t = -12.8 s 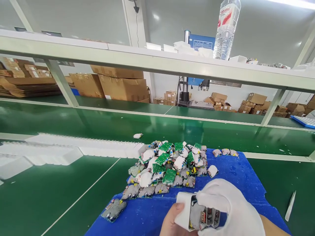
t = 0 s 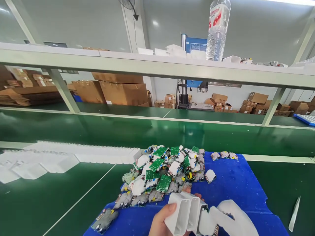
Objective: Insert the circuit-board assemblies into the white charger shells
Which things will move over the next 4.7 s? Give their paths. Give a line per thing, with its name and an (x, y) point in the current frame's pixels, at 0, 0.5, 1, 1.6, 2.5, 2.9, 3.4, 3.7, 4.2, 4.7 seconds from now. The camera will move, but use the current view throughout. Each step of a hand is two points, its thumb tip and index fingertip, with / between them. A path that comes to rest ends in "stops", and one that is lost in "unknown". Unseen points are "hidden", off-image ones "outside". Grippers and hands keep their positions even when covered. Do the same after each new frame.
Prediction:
bunch of white charger shells: (184, 214) (185, 216) (186, 215) (185, 212) (185, 216) (188, 218) (191, 217) (189, 216) (187, 213) (187, 209)
gray-coated circuit board: hidden hidden (208, 218) (208, 215) (205, 223) (210, 234) outside (207, 234) (198, 226) (198, 220)
left hand: (175, 202)/(186, 193) (174, 204)/(187, 193) (178, 202)/(190, 192) (179, 197)/(191, 193) (174, 204)/(189, 189) (183, 198)/(194, 199) (182, 197)/(194, 200) (185, 195)/(194, 200) (181, 191)/(191, 196) (179, 190)/(190, 196)

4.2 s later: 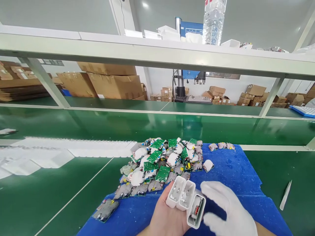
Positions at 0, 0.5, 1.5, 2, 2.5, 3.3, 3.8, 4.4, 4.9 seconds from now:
bunch of white charger shells: (186, 200) (185, 196) (186, 194) (186, 195) (186, 197) (181, 201) (179, 204) (181, 202) (181, 200)
gray-coated circuit board: (196, 210) (196, 206) (198, 201) (197, 203) (199, 206) hidden hidden hidden hidden
gray-coated circuit board: (230, 146) (230, 146) (230, 146) (232, 156) (233, 157) (201, 205) (199, 205) stops
left hand: (179, 180)/(189, 184) (178, 179)/(188, 184) (179, 178)/(187, 178) (180, 178)/(187, 180) (181, 180)/(188, 181) (177, 189)/(187, 183) (174, 194)/(185, 181) (177, 190)/(189, 186) (179, 187)/(190, 187)
right hand: (207, 209)/(203, 187) (231, 177)/(219, 173) (232, 154)/(232, 143) (230, 159)/(230, 151) (244, 152)/(242, 151) (207, 212)/(206, 199) unknown

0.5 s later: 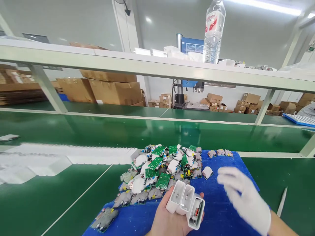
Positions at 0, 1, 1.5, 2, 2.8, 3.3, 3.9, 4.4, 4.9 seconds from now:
bunch of white charger shells: (186, 203) (186, 201) (186, 202) (187, 204) (183, 208) (180, 210) (182, 208) stops
gray-coated circuit board: (228, 153) (228, 153) (230, 162) (231, 164) (202, 210) (200, 211) (198, 213) (198, 210) (200, 208)
left hand: (178, 186)/(189, 191) (179, 185)/(187, 185) (181, 185)/(188, 187) (181, 187)/(188, 188) (178, 196)/(187, 190) (176, 200)/(186, 187) (178, 197)/(189, 192) (179, 194)/(191, 193) (180, 192)/(191, 193)
right hand: (229, 182)/(218, 178) (230, 160)/(229, 149) (228, 166)/(228, 158) (241, 158)/(239, 157) (207, 217)/(206, 205) unknown

